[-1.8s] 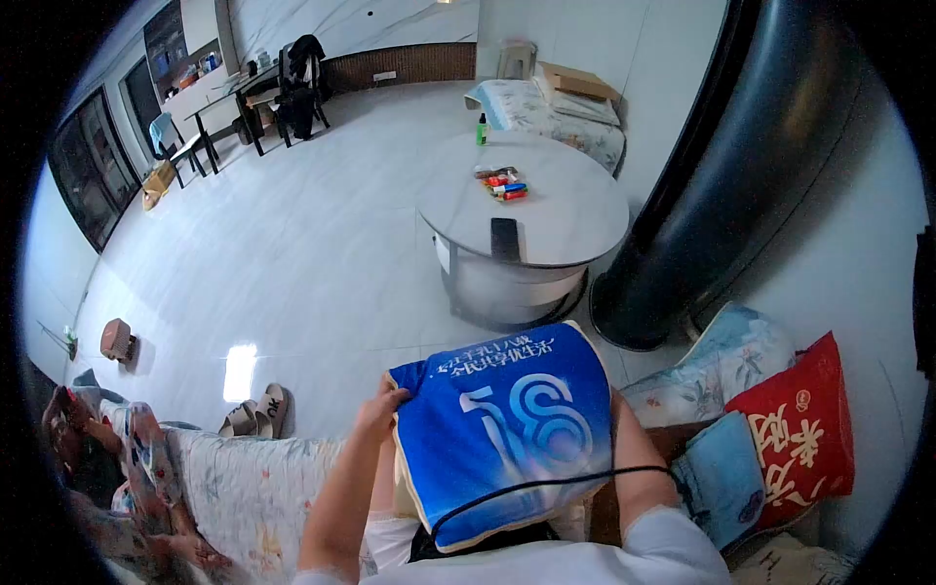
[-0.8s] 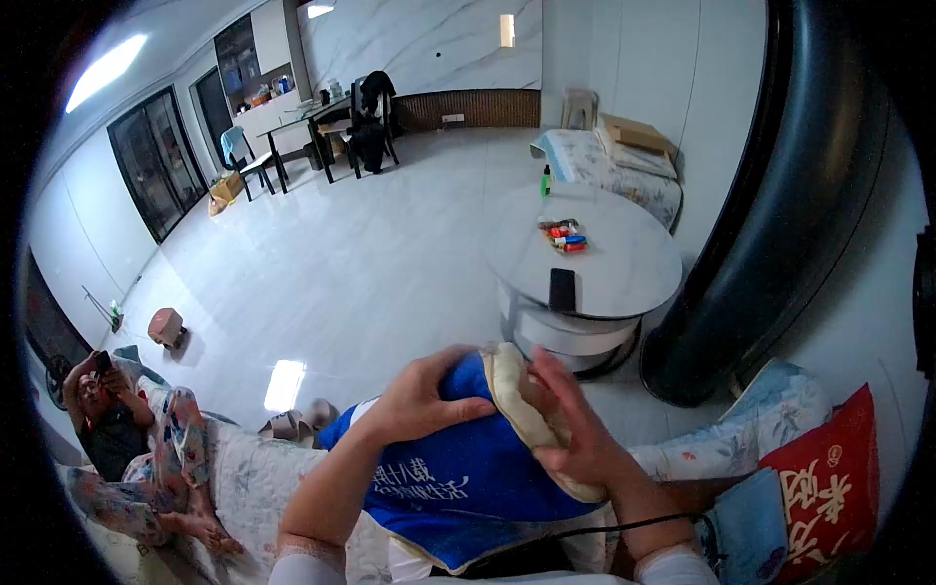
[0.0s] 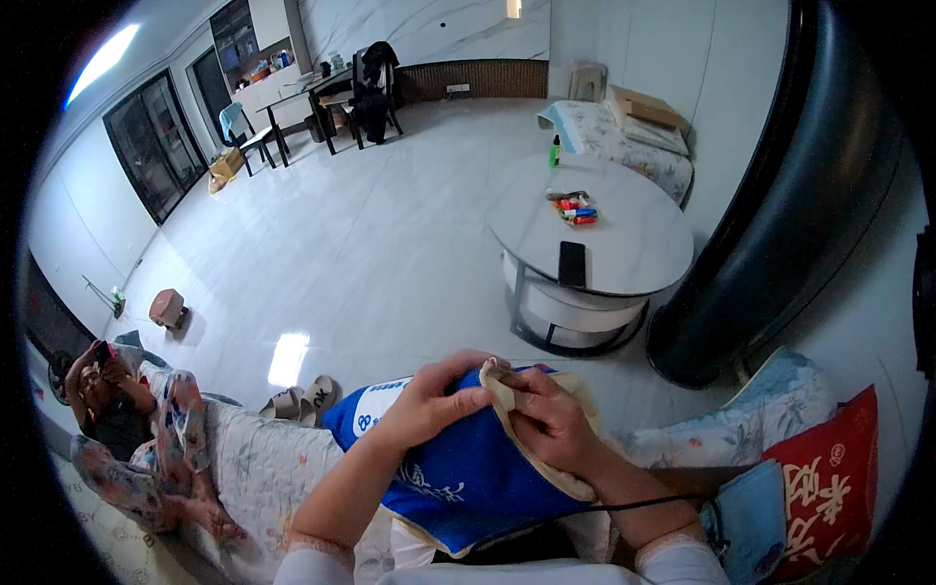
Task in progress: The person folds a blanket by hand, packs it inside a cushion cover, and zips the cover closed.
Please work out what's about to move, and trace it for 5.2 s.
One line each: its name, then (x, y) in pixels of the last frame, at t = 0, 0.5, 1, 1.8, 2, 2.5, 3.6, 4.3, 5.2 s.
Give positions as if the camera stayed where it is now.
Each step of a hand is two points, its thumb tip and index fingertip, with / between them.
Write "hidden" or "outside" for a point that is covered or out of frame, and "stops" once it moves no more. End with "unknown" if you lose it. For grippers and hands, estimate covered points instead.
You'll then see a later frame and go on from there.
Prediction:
blue zippered cushion cover with cream blanket: (465, 456) (466, 458) (468, 458) (483, 459) (485, 458) (489, 457) (479, 460) stops
left hand: (492, 401)/(500, 366) (493, 388)/(498, 369) (492, 380)/(502, 373) (515, 378)/(516, 365) (512, 370)/(519, 362) (521, 357)/(524, 352) (515, 360)/(517, 352) (523, 377)/(525, 370) (516, 375)/(517, 368)
right hand: (509, 420)/(492, 387) (507, 415)/(500, 396) (505, 412)/(510, 406) (534, 360)/(542, 367) (537, 362)/(542, 362) (552, 373)/(552, 359) (511, 403)/(512, 394) (544, 375)/(539, 349) (547, 389)/(542, 374)

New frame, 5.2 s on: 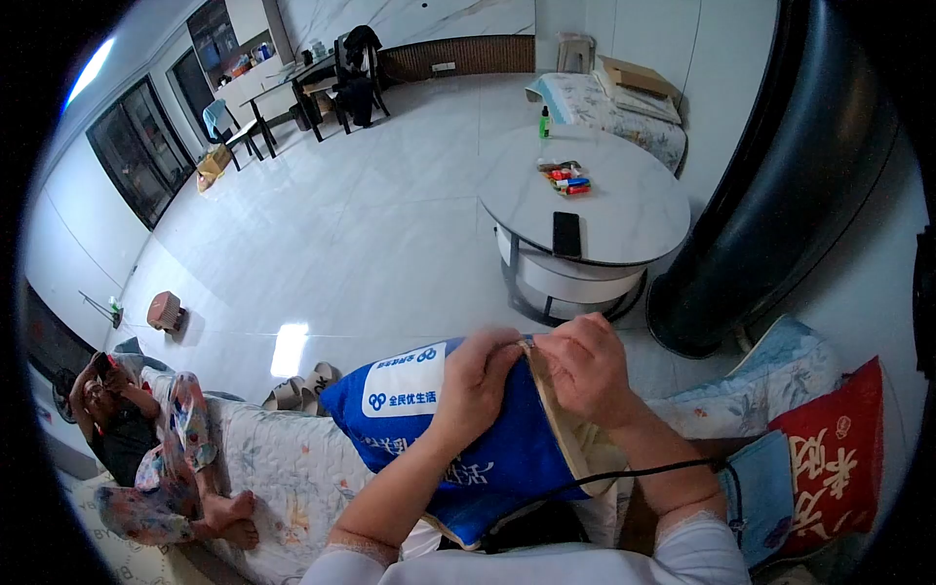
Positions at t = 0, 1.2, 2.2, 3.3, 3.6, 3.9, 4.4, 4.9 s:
blue zippered cushion cover with cream blanket: (471, 442) (482, 444) (483, 440) (454, 441) (436, 442) (384, 442) (406, 483) (396, 485)
left hand: (510, 348)/(512, 340) (539, 383)/(548, 365) (532, 369)/(535, 358) (422, 299)/(430, 311) (362, 300)/(378, 313) (293, 199)/(305, 207) (443, 354)/(443, 356) (431, 354)/(435, 360)
right hand: (544, 361)/(538, 345) (570, 362)/(570, 351) (563, 368)/(560, 377) (511, 420)/(503, 379) (506, 395)/(522, 312) (458, 455)/(446, 427) (451, 480)/(454, 465) (431, 418)/(440, 380)

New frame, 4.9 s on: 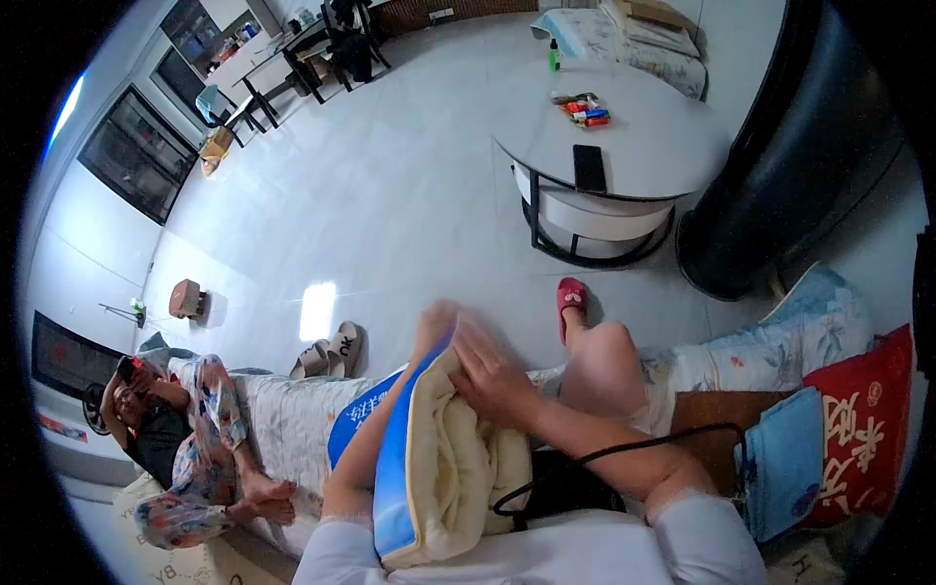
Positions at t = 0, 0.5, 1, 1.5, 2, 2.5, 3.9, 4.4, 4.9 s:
left hand: (451, 305)/(456, 311) (473, 314)/(469, 316) (472, 310)/(470, 312) (474, 308)/(473, 313) (466, 304)/(463, 309) (468, 309)/(467, 313) (472, 307)/(475, 319) stops
right hand: (452, 378)/(460, 335) (460, 390)/(455, 378) (483, 317)/(485, 313) (495, 338)/(499, 335) (490, 361)/(488, 347) (474, 400)/(470, 384) (489, 336)/(493, 321) (486, 329)/(489, 325) (492, 323)/(492, 312)

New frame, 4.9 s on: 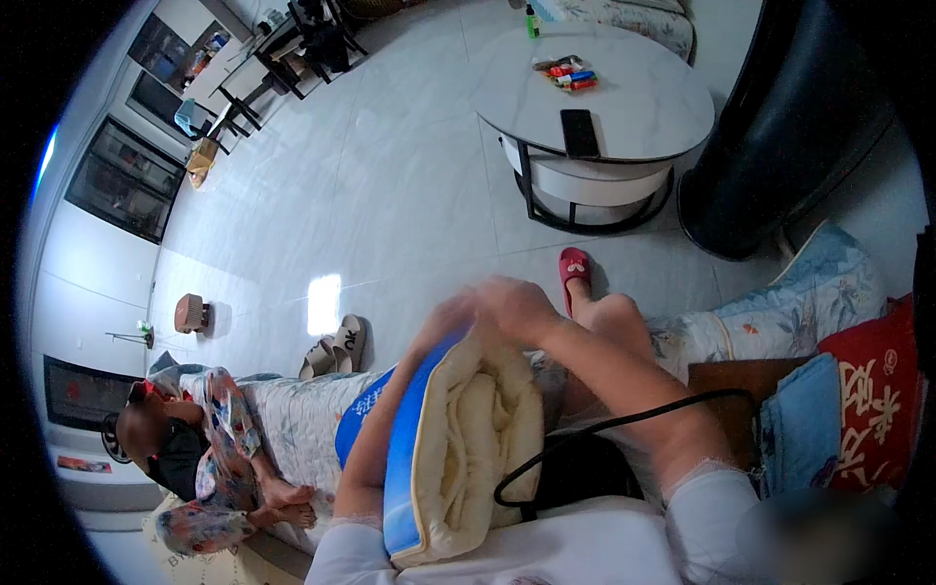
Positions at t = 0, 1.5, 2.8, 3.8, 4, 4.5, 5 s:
right hand: (487, 308)/(487, 297) (468, 362)/(465, 334) (489, 316)/(491, 312) (486, 309)/(485, 304) (490, 309)/(489, 303) (491, 300)/(489, 296) (489, 347)/(490, 339)

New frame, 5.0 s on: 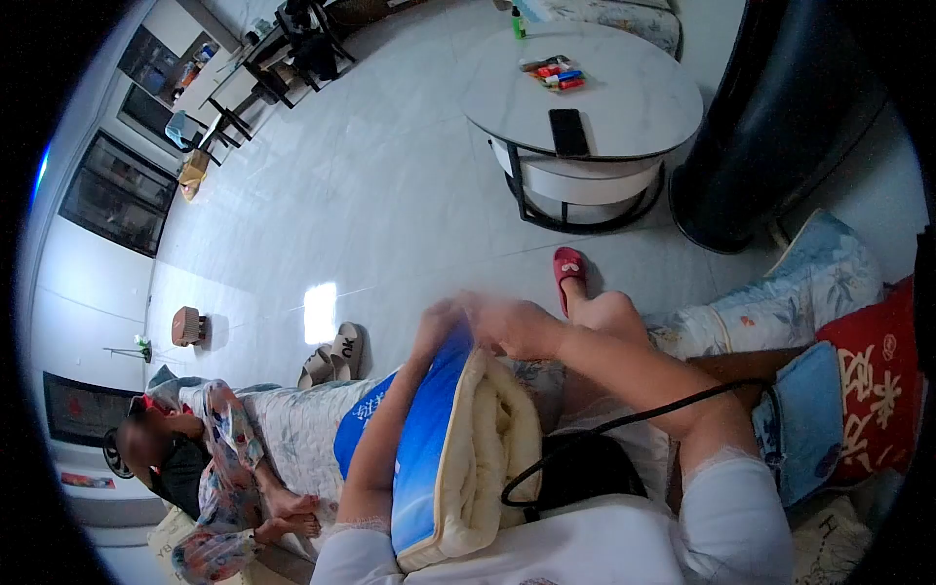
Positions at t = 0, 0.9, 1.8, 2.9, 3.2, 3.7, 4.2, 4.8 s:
blue zippered cushion cover with cream blanket: (437, 446) (437, 441) (432, 443) (388, 443) (394, 438) (407, 428) (417, 431) (420, 429)
left hand: (459, 303)/(463, 306) (448, 291)/(450, 296) (442, 301)/(446, 298) (370, 398)/(350, 404) (388, 389)/(368, 397) (441, 404)/(429, 409) (458, 404)/(448, 411) (472, 413)/(456, 415)
right hand: (486, 349)/(487, 342) (486, 412)/(478, 385) (468, 420)/(462, 395) (411, 387)/(427, 388) (417, 401)/(415, 373) (444, 410)/(437, 363) (463, 415)/(441, 374) (476, 411)/(490, 416)

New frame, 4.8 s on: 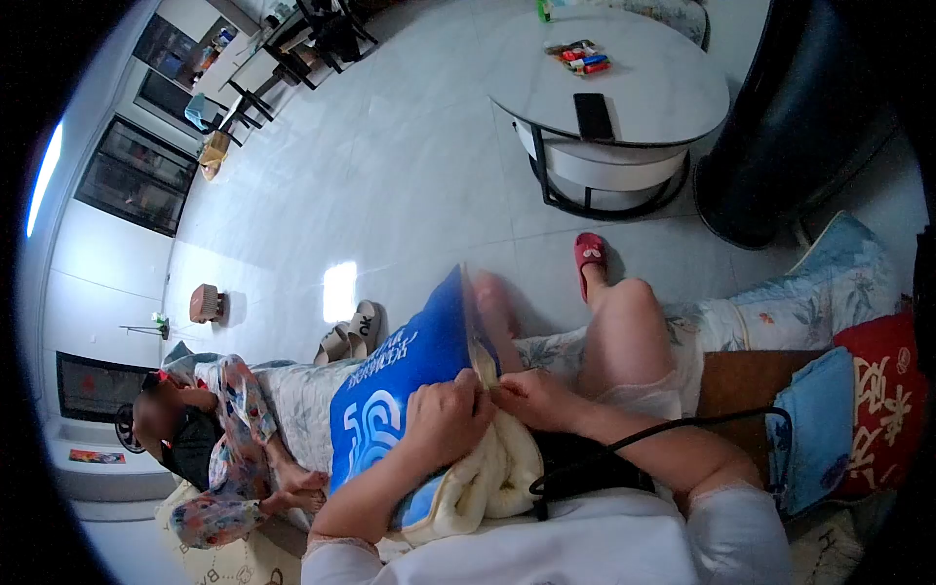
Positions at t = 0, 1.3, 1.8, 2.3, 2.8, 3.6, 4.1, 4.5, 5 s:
blue zippered cushion cover with cream blanket: (430, 409) (445, 416) (443, 411) (449, 413) (451, 403) (439, 399) (435, 404) (431, 401) (418, 401)
left hand: (483, 395)/(467, 397) (479, 274)/(473, 283) (469, 269)/(461, 282) (470, 264)/(459, 276) (424, 272)/(425, 277) (497, 484)/(489, 474) (473, 474)/(467, 473) (477, 481)/(469, 480) (470, 444)/(484, 425)
right hand: (488, 393)/(502, 400) (483, 336)/(483, 324) (491, 352)/(496, 345) (522, 414)/(530, 409) (510, 404)/(520, 401) (499, 392)/(514, 388) (496, 401)/(508, 396) (483, 390)/(487, 388) (482, 385)/(488, 399)

